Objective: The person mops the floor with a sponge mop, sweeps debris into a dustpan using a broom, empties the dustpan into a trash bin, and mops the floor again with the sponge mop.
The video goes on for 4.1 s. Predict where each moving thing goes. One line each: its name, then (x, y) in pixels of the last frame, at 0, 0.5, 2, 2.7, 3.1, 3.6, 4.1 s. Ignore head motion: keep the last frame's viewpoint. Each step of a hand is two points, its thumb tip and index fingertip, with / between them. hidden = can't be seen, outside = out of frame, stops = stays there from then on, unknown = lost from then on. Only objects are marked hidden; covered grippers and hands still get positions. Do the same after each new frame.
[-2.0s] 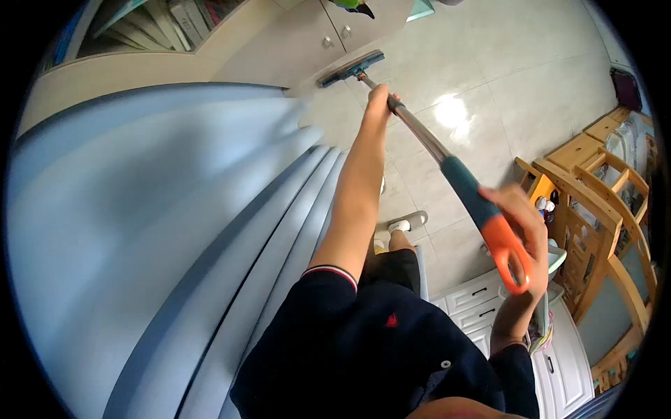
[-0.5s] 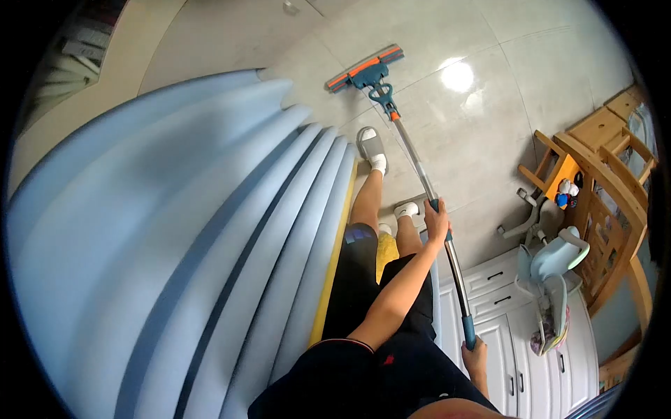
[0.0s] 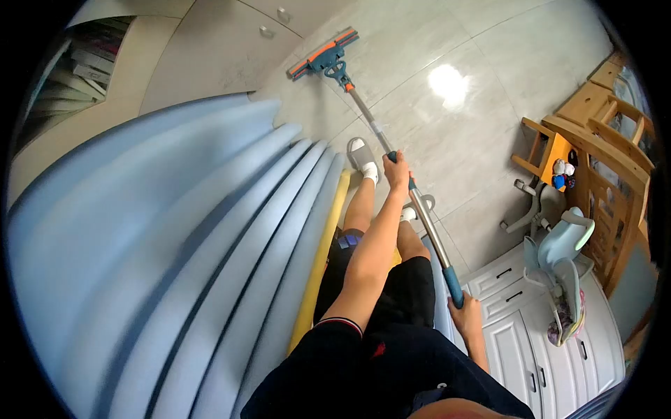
teal and orange sponge mop: (383, 138) (417, 193) (373, 151) (436, 265) (380, 189) (357, 217) (592, 378)
left hand: (400, 153)/(397, 158) (423, 196)/(421, 201) (396, 164)/(398, 173) (439, 240)/(441, 248) (396, 175)/(404, 186) (389, 186)/(392, 195) (550, 298)/(546, 303)
right hand: (453, 299)/(461, 300) (465, 330)/(471, 331) (454, 305)/(455, 309) (481, 355)/(487, 358) (482, 301)/(493, 305) (470, 355)/(481, 346) outside/(572, 414)

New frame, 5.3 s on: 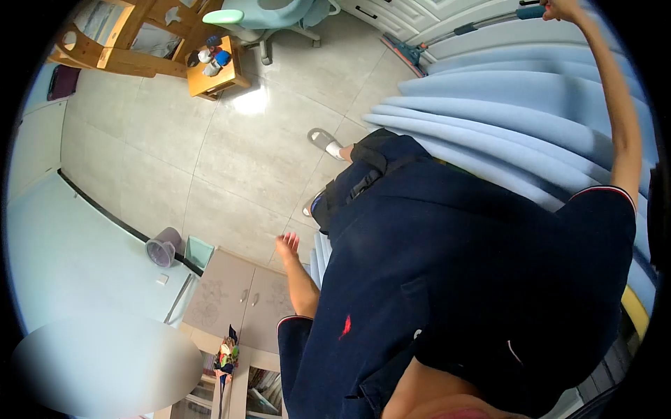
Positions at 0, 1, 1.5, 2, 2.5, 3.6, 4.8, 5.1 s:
teal and orange sponge mop: (467, 28) (348, 87) (348, 87) (348, 87) (348, 87) (348, 87) hidden hidden
gray broom with black bristles: (178, 299) (178, 299) (178, 299) (178, 299) (181, 303) (178, 267) (234, 269) (255, 264)
left hand: (278, 237)/(283, 234) (286, 249)/(289, 248) (315, 270)/(320, 268) (170, 293)/(169, 294) (169, 318)/(169, 318) (163, 299)/(164, 298) (235, 304)/(243, 302) (256, 289)/(261, 287)
right hand: (547, 9)/(546, 5) (414, 97)/(414, 97) (212, 178)/(217, 175) (199, 214)/(205, 210) (192, 223)/(198, 221) (167, 273)/(174, 270) (176, 324)/(171, 319) (161, 313)/(161, 311)

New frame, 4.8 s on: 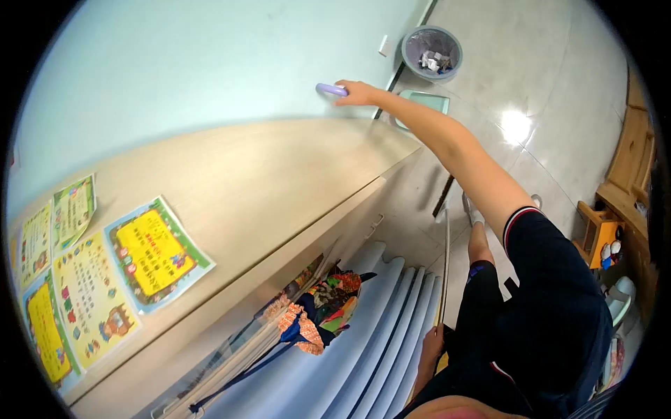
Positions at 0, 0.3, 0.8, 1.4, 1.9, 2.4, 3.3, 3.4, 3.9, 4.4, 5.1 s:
gray broom with black bristles: (447, 257) (440, 272) (455, 286) (411, 274) (423, 257) (413, 275) (431, 239) (440, 235) (425, 253) (455, 229) (427, 250)
mint green dustpan with long purple-grip handle: (417, 106) (418, 120) (489, 138) (543, 205) (462, 197) (448, 188) (471, 178) (472, 179) (478, 183) (478, 181) (487, 182)
left hand: (441, 323)/(443, 333) (444, 328)/(449, 337) (463, 329)/(469, 329) (435, 294)/(437, 297) (448, 279)/(448, 279) (433, 293)/(438, 298) (457, 261)/(457, 264) (466, 261)/(466, 263) (443, 272)/(443, 274) (474, 257)/(475, 262) (429, 279)/(429, 283)
right hand: (336, 106)/(336, 84) (391, 95)/(390, 90) (589, 198)/(582, 181) (571, 285)/(565, 281) (499, 272)/(487, 274) (489, 269)/(479, 271) (505, 241)/(509, 226) (509, 243)/(513, 235) (490, 243)/(495, 234) (490, 238)/(494, 230) (505, 250)/(512, 244)

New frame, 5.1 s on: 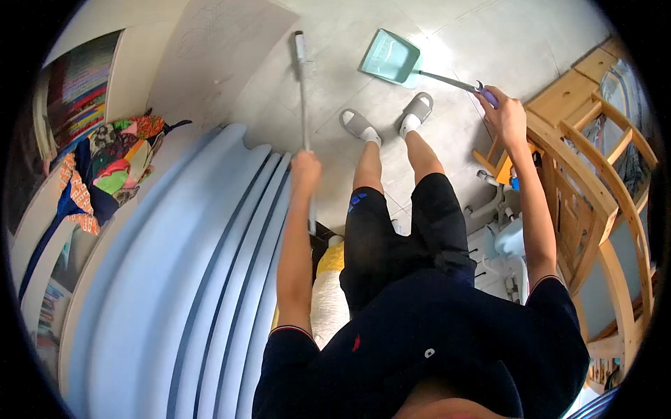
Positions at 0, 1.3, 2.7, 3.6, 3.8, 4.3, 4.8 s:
gray broom with black bristles: (305, 115) (392, 109) (341, 145) (357, 85) (309, 41) (418, 17) (517, 66)
mint green dustpan with long purple-grip handle: (394, 60) (428, 53) (423, 53) (434, 48) (459, 49) (510, 47) (555, 76)
left hand: (313, 152)/(311, 161) (371, 165)/(359, 167) (340, 194)/(339, 206) (355, 134)/(344, 141) (321, 85)/(319, 91) (424, 55)/(416, 56) (510, 96)/(496, 88)
right hand: (480, 95)/(487, 91) (488, 95)/(493, 90) (489, 94)/(495, 89) (498, 98)/(504, 94) (527, 117)/(532, 115) (545, 115)/(548, 114) (561, 117)/(561, 119)

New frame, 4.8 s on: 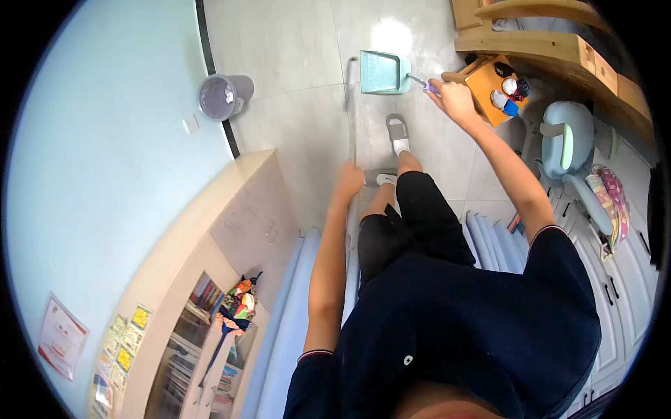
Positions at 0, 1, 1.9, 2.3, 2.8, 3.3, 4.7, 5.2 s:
gray broom with black bristles: (352, 131) (297, 187) (293, 205) (297, 192) (295, 194) (306, 194) (209, 49) (189, 40)
mint green dustpan with long purple-grip handle: (386, 73) (243, 63) (172, 134) (153, 144) (172, 139) (173, 121) outside outside
left hand: (360, 168)/(355, 167) (319, 212)/(317, 213) (309, 222)/(312, 224) (318, 214)/(320, 216) (311, 213)/(314, 217) (323, 218)/(326, 220) (214, 56)/(214, 59) (199, 34)/(201, 33)
right hand: (429, 92)/(436, 88) (381, 136)/(388, 127) (266, 147)/(280, 139) (235, 143)/(243, 136) (264, 152)/(276, 149) (290, 155)/(300, 144) outside unknown

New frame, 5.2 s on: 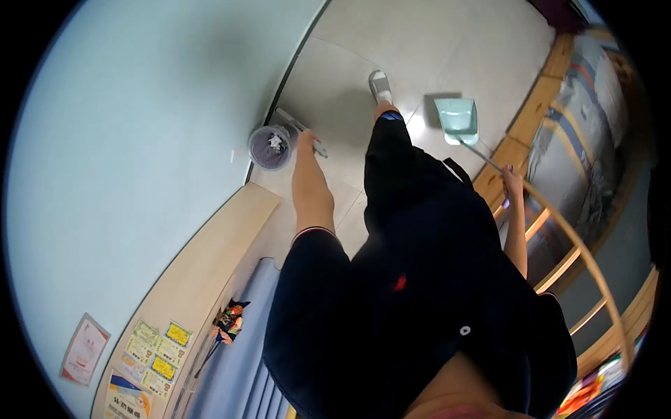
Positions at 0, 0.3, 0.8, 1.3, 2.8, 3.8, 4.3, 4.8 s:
gray broom with black bristles: (299, 129) (304, 103) (370, 28) (467, 2) hidden (548, 62) (499, 122) (502, 214)
mint green dustpan with long purple-grip handle: (458, 122) (446, 74) (473, 7) (534, 18) (530, 49) (529, 79) (505, 138) (476, 194)
left hand: (310, 132)/(313, 133) (314, 103)/(317, 106) (390, 39)/(388, 38) (477, 22)/(477, 20) outside (534, 52)/(530, 49) (514, 98)/(514, 94) (524, 195)/(527, 191)
right hand: (505, 163)/(502, 175) (518, 113)/(518, 128) (546, 70)/(543, 79) (569, 63)/(570, 67) (537, 72)/(533, 80) (516, 67)/(508, 68) (491, 114)/(484, 113) (480, 164)/(470, 160)

